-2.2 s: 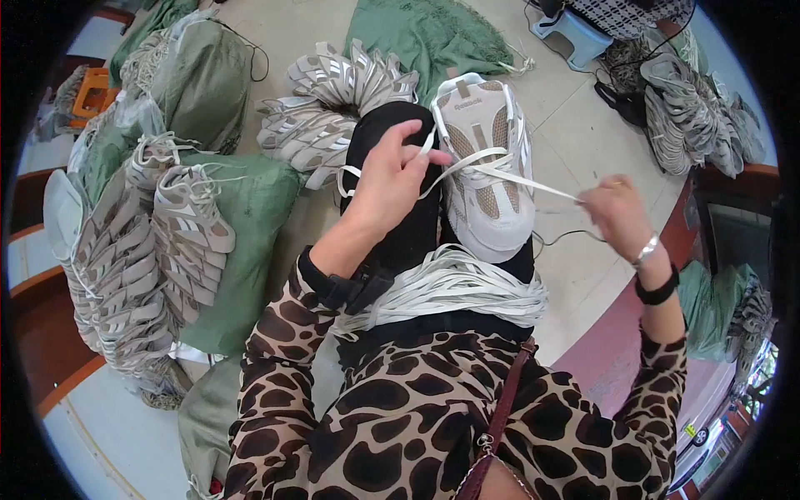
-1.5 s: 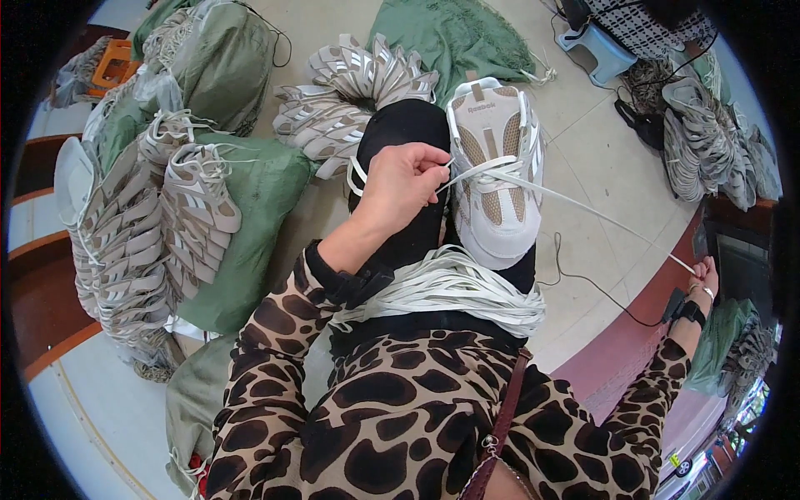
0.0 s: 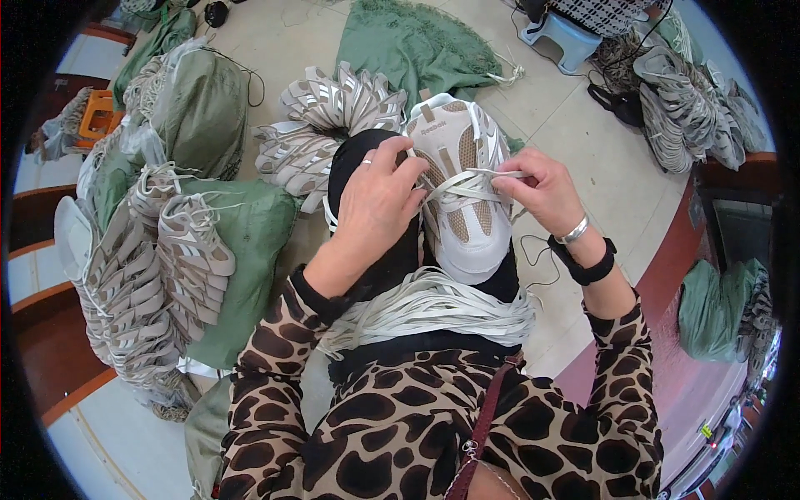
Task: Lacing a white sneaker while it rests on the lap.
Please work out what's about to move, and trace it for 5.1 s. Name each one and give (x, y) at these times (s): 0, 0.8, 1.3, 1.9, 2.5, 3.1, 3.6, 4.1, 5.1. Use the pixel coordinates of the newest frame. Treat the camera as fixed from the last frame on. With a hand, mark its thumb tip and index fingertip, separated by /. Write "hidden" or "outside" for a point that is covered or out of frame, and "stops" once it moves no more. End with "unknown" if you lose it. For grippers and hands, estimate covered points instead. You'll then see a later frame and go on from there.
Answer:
left hand: (419, 192)/(420, 170) (431, 182)/(418, 180) (457, 169)/(455, 162) (458, 171)/(461, 160) (462, 160)/(457, 152) (419, 57)/(425, 64) (400, 30)/(420, 37) outside (445, 188)/(443, 186)
right hand: (501, 180)/(500, 173) (500, 164)/(500, 184) (489, 172)/(503, 177) (499, 174)/(482, 126) (499, 177)/(486, 147) (440, 31)/(441, 42) outside (402, 6)/(405, 29) (452, 62)/(441, 84)

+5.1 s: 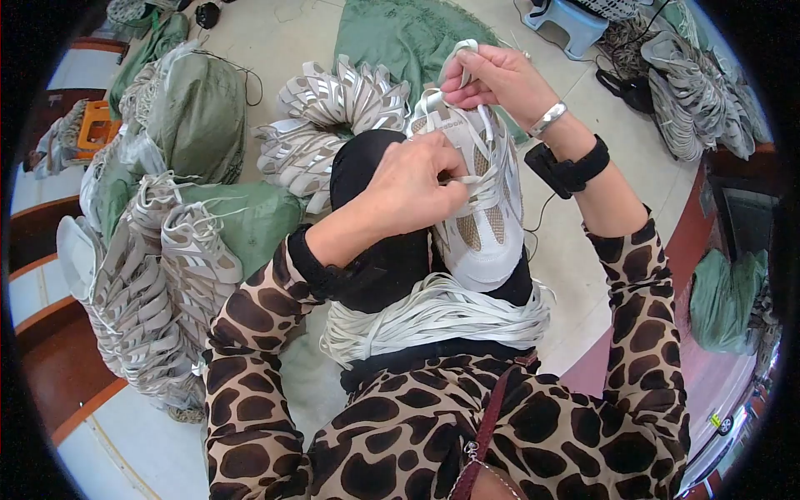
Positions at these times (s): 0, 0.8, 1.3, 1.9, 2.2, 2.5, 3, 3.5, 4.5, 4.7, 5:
white shoelace: (480, 191) (474, 185) (483, 164) (457, 138) (479, 183) (461, 182) (456, 179) (471, 177) (467, 184) stops
left hand: (457, 189)/(454, 186) (427, 192)/(431, 167) (484, 207)/(476, 196) (484, 220)/(487, 211) (473, 220)/(493, 153) (429, 90)/(441, 100) (398, 30)/(439, 48) (142, 211)/(151, 195) (413, 198)/(421, 193) (405, 179)/(410, 177) (403, 161)/(410, 160)
right hand: (460, 54)/(448, 77) outside outside outside/(423, 15) outside outside (431, 133)/(428, 134) (755, 166)/(753, 148) (559, 137)/(545, 155) (518, 159)/(514, 180) (512, 156)/(513, 178)

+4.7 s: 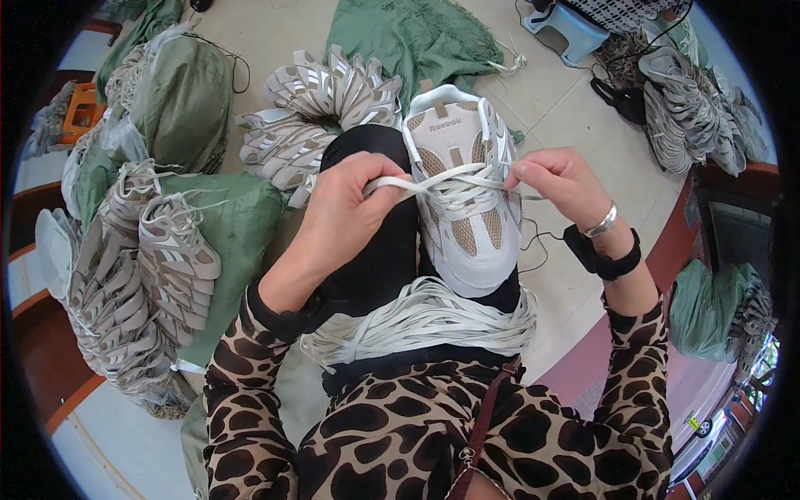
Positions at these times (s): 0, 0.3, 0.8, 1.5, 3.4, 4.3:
white and beige sneaker: (464, 191) (464, 191) (462, 191) (463, 189) (479, 186) (471, 189)
left hand: (398, 182)/(403, 180) (398, 163)/(404, 161) (406, 169)/(408, 175) (416, 184)/(409, 185) outside/(485, 2) (435, 172)/(430, 164)
right hand: (517, 167)/(510, 187) (510, 163)/(509, 185) (500, 163)/(517, 173) unknown

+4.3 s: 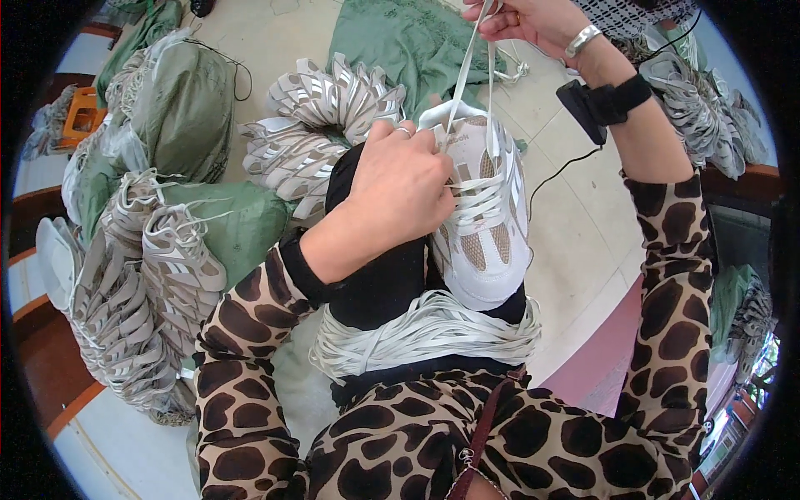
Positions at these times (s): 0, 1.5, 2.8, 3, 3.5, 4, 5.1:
left hand: (442, 188)/(437, 180) (481, 180)/(473, 173) (443, 131)/(439, 132) (463, 158)/(455, 154) (480, 50)/(504, 78) (442, 92)/(446, 125) (453, 149)/(453, 150)
right hand: outside/(473, 2) outside outside outside (533, 24)/(526, 43) (484, 88)/(487, 122) (459, 139)/(473, 156)

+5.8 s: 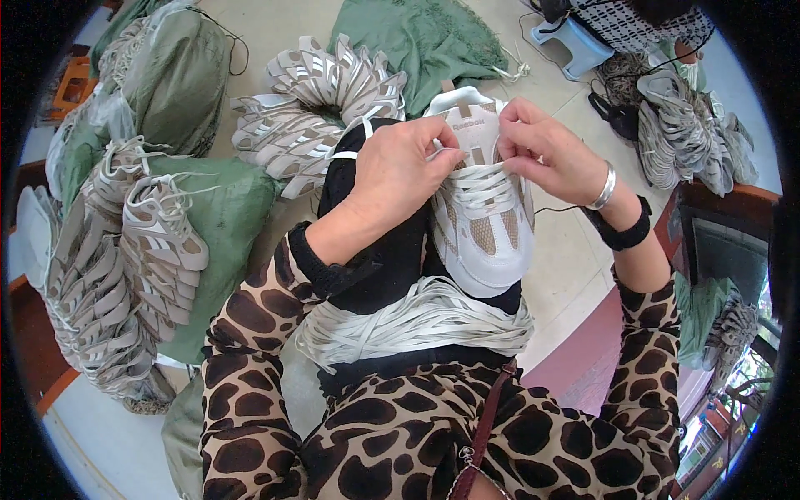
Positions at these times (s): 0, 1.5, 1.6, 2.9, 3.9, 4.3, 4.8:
white shoelace: (479, 184) (471, 184) (472, 184) (473, 184) (468, 186) (459, 171) (446, 184)
left hand: (457, 157)/(447, 150) (450, 160)/(432, 150) (452, 160)/(433, 150) (453, 167)/(447, 160) (452, 158)/(443, 151) (458, 82)/(507, 72) (442, 88)/(439, 86)
right hand: (512, 166)/(515, 157) (501, 174)/(477, 160) (499, 177)/(477, 161) (517, 164)/(486, 157) (480, 158)/(484, 149) (670, 177)/(668, 160) (606, 239)/(601, 236)

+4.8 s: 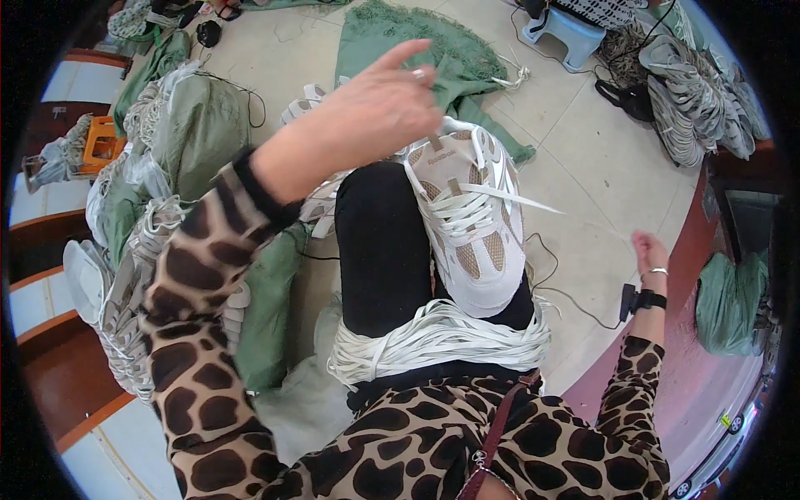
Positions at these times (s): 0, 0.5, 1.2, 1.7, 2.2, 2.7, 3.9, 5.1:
white and beige sneaker: (469, 217) (469, 217) (469, 217) (469, 217) (481, 213) (482, 213) (487, 211) (476, 212)
left hand: (420, 121)/(415, 121) (252, 220)/(250, 238) (348, 194)/(356, 216) (466, 227)/(446, 231) (452, 187)/(449, 175) (449, 179)/(442, 175) (449, 185)/(442, 178) (190, 306)/(186, 311)
right hand: (645, 235)/(639, 233) (510, 152)/(493, 137) (652, 145)/(628, 113) (482, 219)/(478, 217) (490, 180)/(494, 175) (493, 175)/(496, 169) (474, 170)/(478, 167) (609, 214)/(610, 214)

